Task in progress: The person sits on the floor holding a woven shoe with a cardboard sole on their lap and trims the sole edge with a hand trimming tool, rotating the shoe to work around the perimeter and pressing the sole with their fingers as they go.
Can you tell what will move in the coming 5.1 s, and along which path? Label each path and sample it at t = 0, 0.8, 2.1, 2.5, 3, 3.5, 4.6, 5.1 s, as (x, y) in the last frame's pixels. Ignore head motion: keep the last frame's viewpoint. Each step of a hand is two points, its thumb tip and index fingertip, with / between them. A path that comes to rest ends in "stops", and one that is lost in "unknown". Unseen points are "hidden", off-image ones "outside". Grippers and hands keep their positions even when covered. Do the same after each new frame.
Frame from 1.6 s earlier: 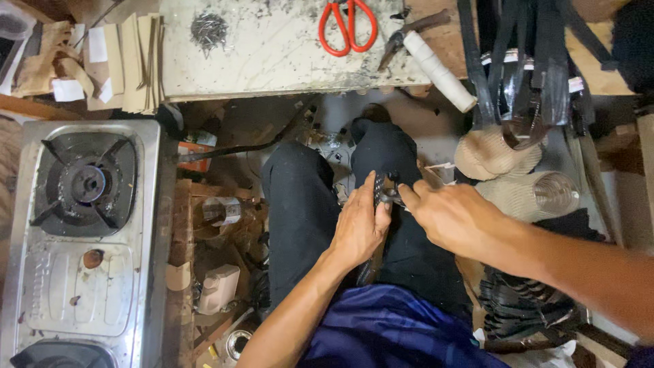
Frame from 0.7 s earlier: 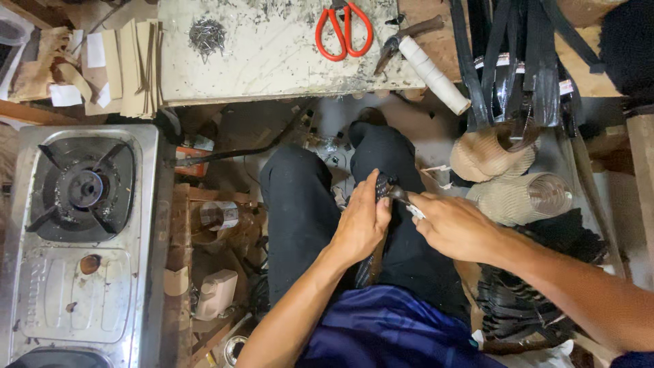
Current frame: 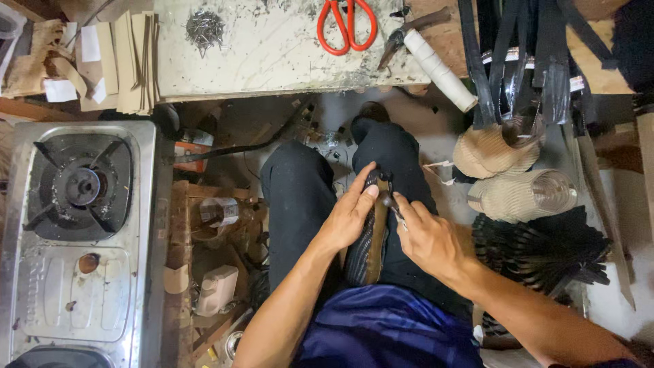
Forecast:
black woven shoe with tan sole: (372, 231) (376, 240) (372, 235) (373, 237) (371, 235) (369, 233) (363, 230) (355, 227)
metal pincers with white-wrapped handles: (398, 215) (410, 210) (405, 232) (410, 238) (408, 233) (403, 225) (400, 230) (408, 228)
left hand: (374, 190)/(373, 165) (389, 203)/(376, 167) (367, 204)/(367, 180) (368, 208)/(369, 182) (364, 205)/(365, 179) (365, 204)/(365, 178) (355, 195)/(356, 173) (338, 190)/(343, 171)
right hand: (400, 224)/(398, 193) (421, 227)/(408, 190) (400, 242)/(394, 218) (405, 243)/(398, 238) (404, 239)/(398, 231) (404, 237)/(395, 218) (394, 241)/(392, 232) (400, 240)/(402, 230)

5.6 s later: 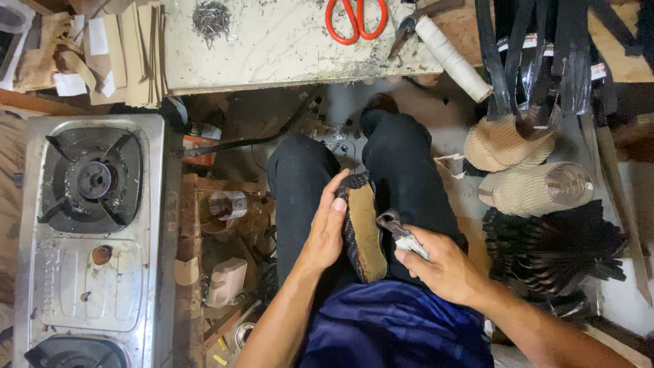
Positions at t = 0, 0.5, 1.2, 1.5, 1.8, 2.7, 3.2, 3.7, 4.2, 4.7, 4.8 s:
black woven shoe with tan sole: (363, 227) (367, 234) (349, 220) stops
metal pincers with white-wrapped handles: (405, 238) (404, 238) (402, 219) (400, 218) (399, 219) (397, 221) stops
left hand: (341, 200)/(348, 174) (347, 212)/(356, 182) (317, 178)/(339, 164) (316, 180)/(339, 166) stops
right hand: (401, 253)/(394, 232) (399, 253)/(393, 232) (395, 229)/(393, 213) (391, 228)/(393, 212) stops

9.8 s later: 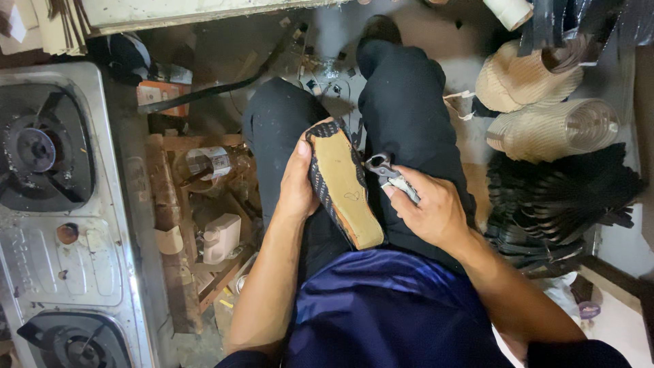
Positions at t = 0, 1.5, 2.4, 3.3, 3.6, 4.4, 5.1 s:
black woven shoe with tan sole: (341, 184) (343, 201) (358, 210) (321, 180) (328, 183) (378, 209) (367, 198)
metal pincers with white-wrapped handles: (394, 179) (431, 199) (409, 230) outside (334, 104) (388, 162) (392, 177)
left hand: (302, 140)/(331, 124) (312, 175)/(330, 138) (361, 197)/(361, 153) (304, 148)/(317, 119) (310, 152)/(293, 105) (382, 166)/(358, 112) (355, 150)/(366, 113)
right hand: (388, 189)/(389, 170) (414, 209)/(402, 180) (401, 240)/(390, 213) outside (325, 112)/(330, 104) (423, 188)/(401, 149) (397, 194)/(389, 152)

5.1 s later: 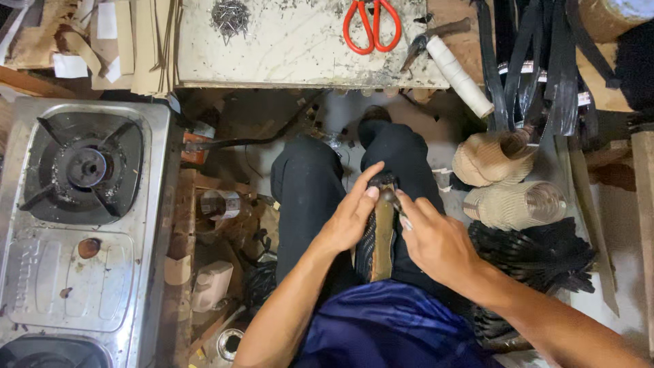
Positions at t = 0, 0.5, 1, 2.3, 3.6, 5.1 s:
black woven shoe with tan sole: (379, 232) (388, 235) (382, 234) (386, 239) (376, 237) (368, 240)
metal pincers with white-wrapped handles: (401, 215) (417, 208) (403, 207) (408, 207) (387, 216) (379, 221)
left hand: (373, 192)/(381, 167) (390, 198)/(388, 168) (382, 201)/(385, 170) (384, 210)/(379, 171) (366, 199)/(374, 180) (352, 204)/(359, 187)
right hand: (404, 229)/(399, 195) (431, 231)/(416, 189) (419, 229)/(409, 188) (425, 225)/(410, 189) (400, 231)/(393, 193) (394, 243)/(385, 202)

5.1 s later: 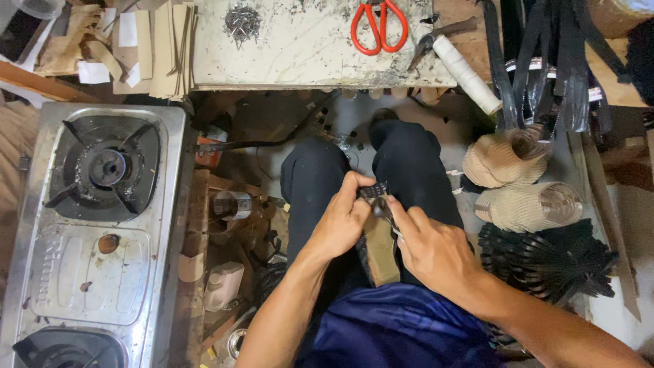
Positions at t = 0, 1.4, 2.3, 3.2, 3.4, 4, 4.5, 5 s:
black woven shoe with tan sole: (377, 237) (371, 218) (372, 217) (372, 218) (371, 217) (373, 220) (371, 216) (351, 194)
metal pincers with white-wrapped handles: (388, 218) (422, 274) (422, 274) (422, 274) (422, 274) (422, 274) (422, 274) hidden
hammer with white-wrapped handle: (458, 64) (448, 50) (416, 175) (423, 190) (425, 218) (449, 196) (460, 71) (412, 43)
left hand: (361, 201)/(368, 185) (362, 154)/(379, 155) (368, 158)/(385, 161) (335, 142)/(384, 150) (331, 143)/(386, 147) (339, 142)/(391, 147) (345, 128)/(389, 133) (337, 126)/(359, 124)
right hand: (403, 240)/(394, 199) (424, 53)/(437, 12) (413, 188)/(412, 171) (414, 214)/(411, 192) (404, 224)/(410, 214) (422, 217)/(420, 201) (434, 82)/(455, 51) (346, 131)/(348, 108)

